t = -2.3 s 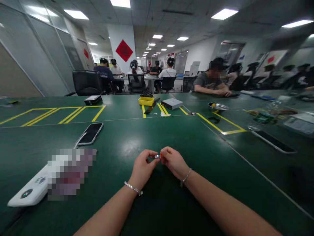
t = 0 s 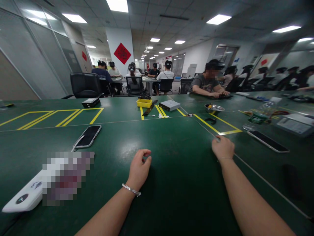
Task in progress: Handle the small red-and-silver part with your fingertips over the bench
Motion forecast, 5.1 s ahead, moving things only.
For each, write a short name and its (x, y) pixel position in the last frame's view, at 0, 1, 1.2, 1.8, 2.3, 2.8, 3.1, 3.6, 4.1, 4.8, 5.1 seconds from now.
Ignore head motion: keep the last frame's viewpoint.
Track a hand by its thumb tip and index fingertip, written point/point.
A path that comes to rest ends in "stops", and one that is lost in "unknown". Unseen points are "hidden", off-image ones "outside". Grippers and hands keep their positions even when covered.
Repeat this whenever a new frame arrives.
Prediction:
small red part: hidden hidden hidden hidden (216, 145) hidden hidden hidden (158, 156) stops
left hand: (149, 157)/(151, 153) (155, 164)/(156, 154) (155, 165)/(158, 157) (156, 165)/(159, 159) (154, 157)/(155, 163) (151, 154)/(153, 163) (154, 157)/(154, 159) (155, 158)/(154, 158) (153, 156)/(154, 158) (153, 160)/(152, 157) (151, 155)/(154, 159)
right hand: (214, 139)/(215, 137) (217, 147)/(213, 142) (217, 147)/(212, 143) (204, 140)/(201, 137) (161, 159)/(157, 149) (215, 145)/(216, 146) (204, 140)/(206, 134) (205, 143)/(201, 142) (159, 155)/(159, 157) stops

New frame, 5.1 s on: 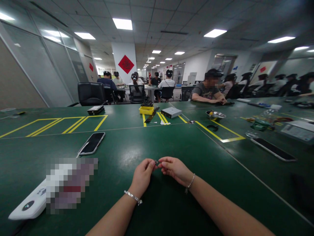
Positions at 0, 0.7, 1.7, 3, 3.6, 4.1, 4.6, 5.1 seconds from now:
small red part: (159, 163) (160, 163) (158, 163) hidden (233, 155) stops
small silver and black part: (156, 163) (157, 163) (155, 165) (148, 166) (153, 162) hidden hidden hidden
left hand: (154, 162)/(156, 166) (157, 165)/(156, 164) (155, 167)/(155, 166) (153, 165)/(153, 163) (154, 166)/(153, 157) (156, 168)/(155, 160) (156, 169)/(156, 161) (157, 166)/(157, 162)

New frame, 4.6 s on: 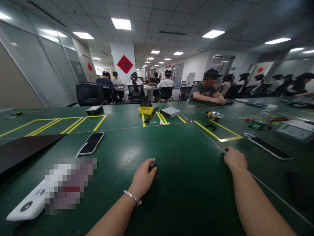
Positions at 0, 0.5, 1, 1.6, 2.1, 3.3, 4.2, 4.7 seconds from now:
small red part: (230, 154) (230, 154) (230, 154) hidden hidden hidden (168, 153) (162, 158)
left hand: (155, 168)/(155, 160) (157, 166)/(157, 162) (154, 162)/(155, 163) (155, 164)/(156, 165) (155, 163)/(156, 167) (156, 162)/(155, 162) (162, 161)/(158, 159) (157, 162)/(156, 160)
right hand: (228, 153)/(224, 150) (175, 155)/(170, 152) (201, 146)/(202, 138) (221, 152)/(218, 150) (222, 153)/(221, 153) (170, 152)/(169, 153) (167, 150)/(165, 151) (160, 156)/(161, 157)

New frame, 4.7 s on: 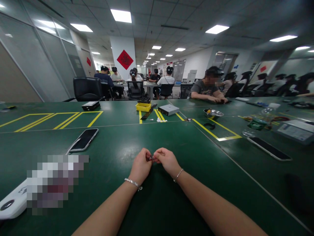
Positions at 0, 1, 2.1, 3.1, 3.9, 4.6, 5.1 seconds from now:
small red part: (154, 157) (150, 156) hidden hidden hidden (227, 151) hidden
left hand: (151, 160)/(150, 158) (150, 158)/(148, 158) (152, 157)/(152, 157) (159, 169)/(161, 159) (159, 168)/(160, 159) (158, 159)/(161, 159) (153, 152)/(154, 157)
right hand: (155, 154)/(156, 155) (153, 156)/(150, 158) (234, 151)/(231, 150) (225, 149)/(235, 150) (228, 151)/(229, 152) (156, 164)/(152, 160) (215, 145)/(219, 142)

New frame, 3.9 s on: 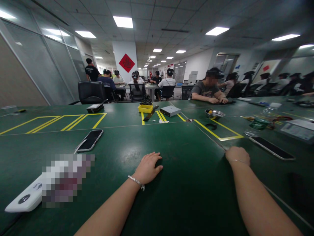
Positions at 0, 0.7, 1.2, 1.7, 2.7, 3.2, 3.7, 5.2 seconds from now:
small red part: hidden (227, 150) hidden hidden hidden hidden hidden (177, 144)
left hand: (162, 167)/(162, 158) (161, 158)/(163, 158) (155, 151)/(156, 157) (155, 153)/(154, 153) (157, 154)/(157, 156) (156, 152)/(157, 155) (157, 154)/(151, 151) (154, 153)/(149, 153)
right hand: (230, 151)/(230, 152) (159, 163)/(155, 159) (217, 145)/(220, 141) unknown

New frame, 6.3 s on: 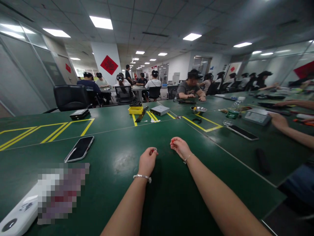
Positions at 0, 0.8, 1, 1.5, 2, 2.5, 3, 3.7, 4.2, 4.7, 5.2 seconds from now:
small red part: (173, 141) (177, 137) (175, 140) (163, 153) (162, 153) (161, 151) (165, 154) (167, 152) (185, 147) (201, 143) (215, 139)
small silver and black part: (156, 149) (151, 155) (151, 157) (159, 158) (158, 157) (157, 157) (161, 159) hidden hidden hidden hidden
left hand: (156, 151)/(157, 150) (155, 156)/(153, 155) (156, 158)/(153, 157) (162, 161)/(158, 160) (160, 157)/(158, 158) (158, 157)/(156, 159) (163, 164)/(163, 153) (163, 161)/(161, 150) (155, 152)/(158, 154) (152, 150)/(155, 149) (156, 153)/(160, 153)
right hand: (173, 143)/(172, 141) (176, 140)/(176, 138) (175, 142)/(173, 140) (162, 153)/(161, 151) (162, 154)/(159, 152) (161, 154)/(157, 153) (165, 156)/(163, 151) (166, 152)/(164, 151) (216, 138)/(214, 139) (205, 138)/(204, 134) (182, 149)/(180, 146)

